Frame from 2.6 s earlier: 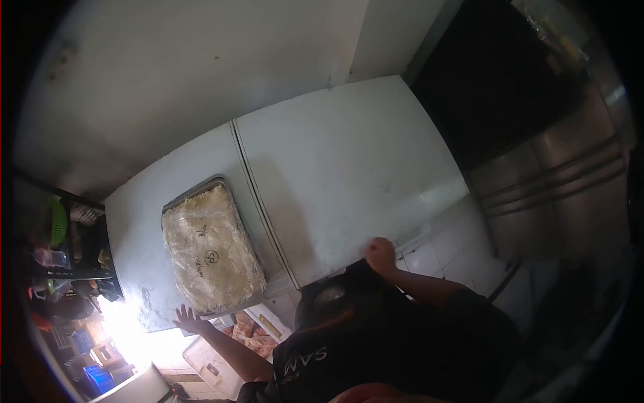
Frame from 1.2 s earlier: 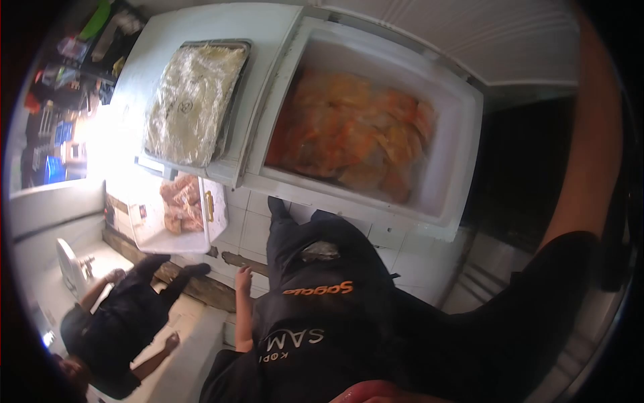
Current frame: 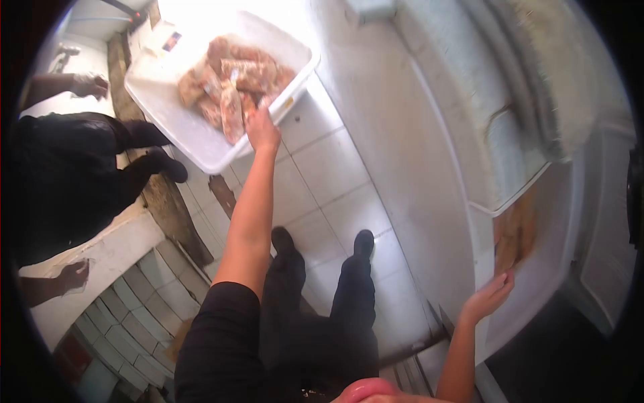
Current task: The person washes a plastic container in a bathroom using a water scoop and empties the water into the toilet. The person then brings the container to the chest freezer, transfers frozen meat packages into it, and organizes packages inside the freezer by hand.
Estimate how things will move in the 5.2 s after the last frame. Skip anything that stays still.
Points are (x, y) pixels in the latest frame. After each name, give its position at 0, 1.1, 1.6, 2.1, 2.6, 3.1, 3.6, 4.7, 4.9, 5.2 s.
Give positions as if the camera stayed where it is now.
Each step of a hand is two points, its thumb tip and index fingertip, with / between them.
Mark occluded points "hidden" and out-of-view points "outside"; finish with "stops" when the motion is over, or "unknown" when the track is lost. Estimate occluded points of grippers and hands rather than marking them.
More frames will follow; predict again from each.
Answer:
white plastic container: (221, 89) (199, 50) outside stops
orange-striped frozen meat package: hidden hidden hidden (363, 1) outside (158, 6) (233, 76) stops
left hand: (280, 131)/(271, 116) (240, 119)/(244, 109) unknown
right hand: (505, 276)/(509, 271) outside outside outside/(438, 13) outside unknown

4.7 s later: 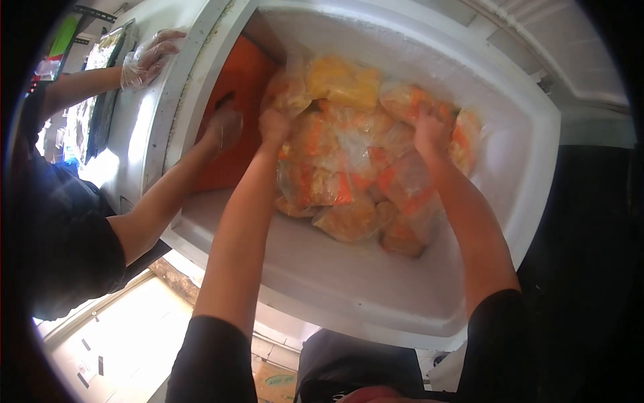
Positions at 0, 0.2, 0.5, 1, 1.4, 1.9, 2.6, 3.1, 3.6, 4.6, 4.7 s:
clear frozen meat package: (287, 93) (271, 114) (235, 323) (209, 360) (249, 332) (249, 332) (249, 332) (249, 332) (249, 332) hidden hidden
orange-striped frozen meat package: (410, 104) (428, 107) (426, 231) (299, 346) (282, 306) (282, 306) (282, 306) (282, 306) (282, 306) hidden hidden
orange-striped frozen meat package: hidden hidden hidden hidden hidden (303, 145) (314, 147) (211, 301) (232, 376) hidden hidden
orange-striped frozen meat package: hidden hidden hidden hidden hidden (367, 117) (367, 126) (382, 260) (309, 373) hidden hidden
left hand: (290, 113)/(281, 117) (258, 114)/(257, 116) (190, 339)/(193, 335) (224, 370)/(225, 368) (241, 331)/(238, 322) (305, 167)/(293, 156) (309, 140)/(302, 139) (200, 338)/(186, 308) (239, 386)/(227, 382) (363, 266)/(361, 257) (404, 227)/(396, 220)
right hand: (424, 123)/(425, 106) (435, 130)/(438, 107) (454, 289)/(461, 236) (310, 360)/(313, 342) (283, 350)/(285, 334) (402, 130)/(417, 114) (372, 132)/(379, 119) (421, 311)/(429, 262) (325, 384)/(328, 368) (442, 176)/(454, 160) (437, 156)/(456, 134)

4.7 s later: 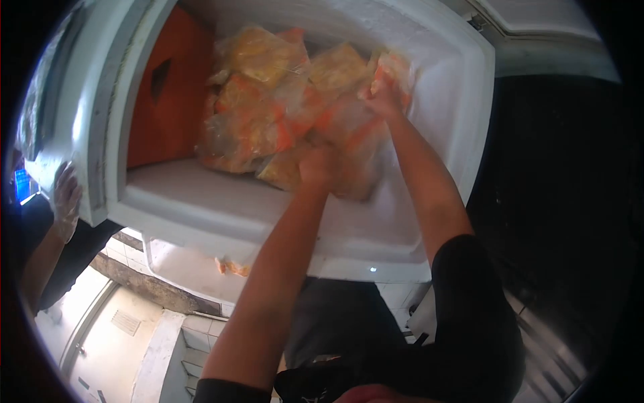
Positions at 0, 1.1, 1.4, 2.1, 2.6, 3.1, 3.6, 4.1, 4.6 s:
orange-striped frozen meat package: (349, 129) (282, 271) (227, 348) hidden hidden hidden hidden hidden hidden
orange-striped frozen meat package: (392, 79) (389, 180) (287, 311) hidden hidden hidden hidden hidden hidden
pale yellow frozen meat package: (337, 69) (337, 69) (337, 69) (337, 69) (336, 70) (202, 125) (157, 343) (192, 257) hidden
yellow frozen meat package: hidden (399, 88) (399, 88) (393, 67) (398, 72) (401, 108) (291, 258) (217, 273) hidden
left hand: (341, 160)/(332, 155) (246, 355)/(239, 316) (219, 385)/(209, 368) (361, 132)/(362, 107) (328, 94)/(328, 93) (206, 179)/(211, 182) (180, 385)/(178, 378) (208, 302)/(200, 297) (151, 171)/(125, 149)
right hand: (366, 92)/(383, 70) (432, 248)/(442, 199) (308, 340)/(295, 314) (379, 66)/(382, 63) (379, 76)/(388, 73) (399, 106)/(404, 89) (349, 293)/(344, 228) (241, 298)/(230, 274) (215, 284)/(215, 285)

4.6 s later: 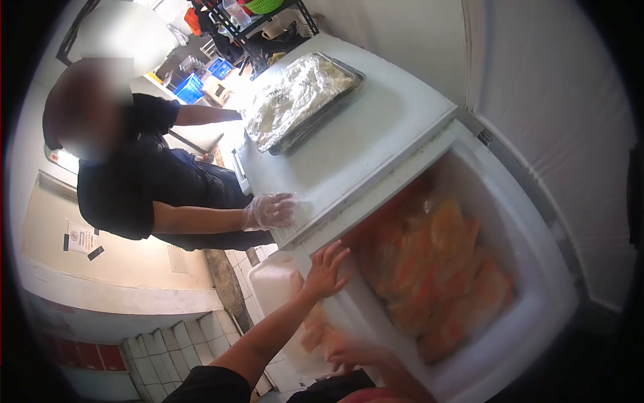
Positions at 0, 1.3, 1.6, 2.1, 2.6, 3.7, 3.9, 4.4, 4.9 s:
left hand: (350, 274)/(346, 249) (344, 278)/(344, 258) (347, 272)/(341, 251) (346, 272)/(340, 249) (348, 271)/(346, 250) (347, 273)/(346, 251) (347, 273)/(343, 250) (340, 274)/(334, 249) (340, 275)/(333, 250)
right hand: (334, 354)/(329, 353) (213, 156)/(208, 145) (376, 301)/(374, 297) (360, 328)/(369, 325) (360, 327)/(366, 325) stops

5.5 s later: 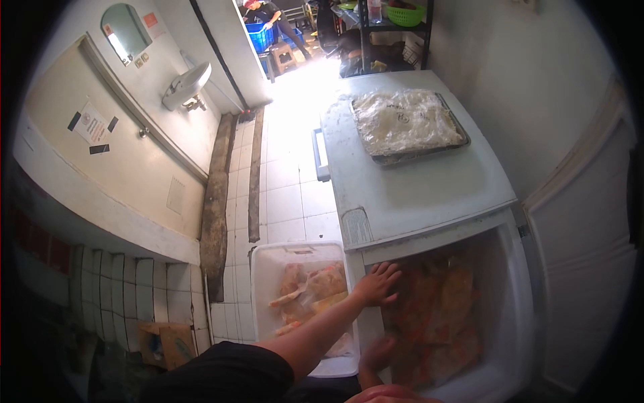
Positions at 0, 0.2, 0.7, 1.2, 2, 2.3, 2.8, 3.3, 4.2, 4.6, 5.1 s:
white plastic container: (304, 304) (304, 304) (304, 304) (304, 304) (304, 304) (304, 304) (286, 315) (294, 321) (232, 381) (231, 394) outside
right hand: (382, 340)/(386, 340) (381, 341)/(386, 341) (382, 342)/(388, 341) (381, 340)/(388, 339) (381, 339)/(387, 340) (381, 337)/(388, 338) (372, 340)/(385, 341) (351, 362)/(362, 357) (284, 359)/(289, 352) (278, 375)/(287, 372) outside/(272, 402)

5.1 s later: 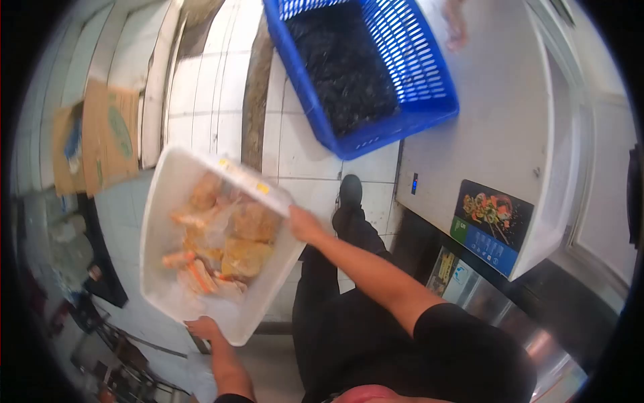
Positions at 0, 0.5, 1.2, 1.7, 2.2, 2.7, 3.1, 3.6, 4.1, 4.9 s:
white plastic container: (221, 242) (488, 190) stops
crinkled clear bag of frozen meat: hidden (522, 96) (522, 96) (522, 96) (522, 96) (511, 79) (512, 92) (506, 84) stops
left hand: (200, 319)/(185, 322) (524, 137)/(521, 106) (564, 85)/(557, 59) (564, 89)/(558, 63) stops
right hand: (284, 222)/(291, 215) (578, 172)/(580, 163) (567, 55)/(566, 54) (558, 69)/(556, 73) (522, 95)/(525, 101) (518, 81)/(518, 81) (528, 94)/(526, 93) (559, 92)/(565, 101) (551, 80)/(546, 85) (529, 80)/(531, 78)

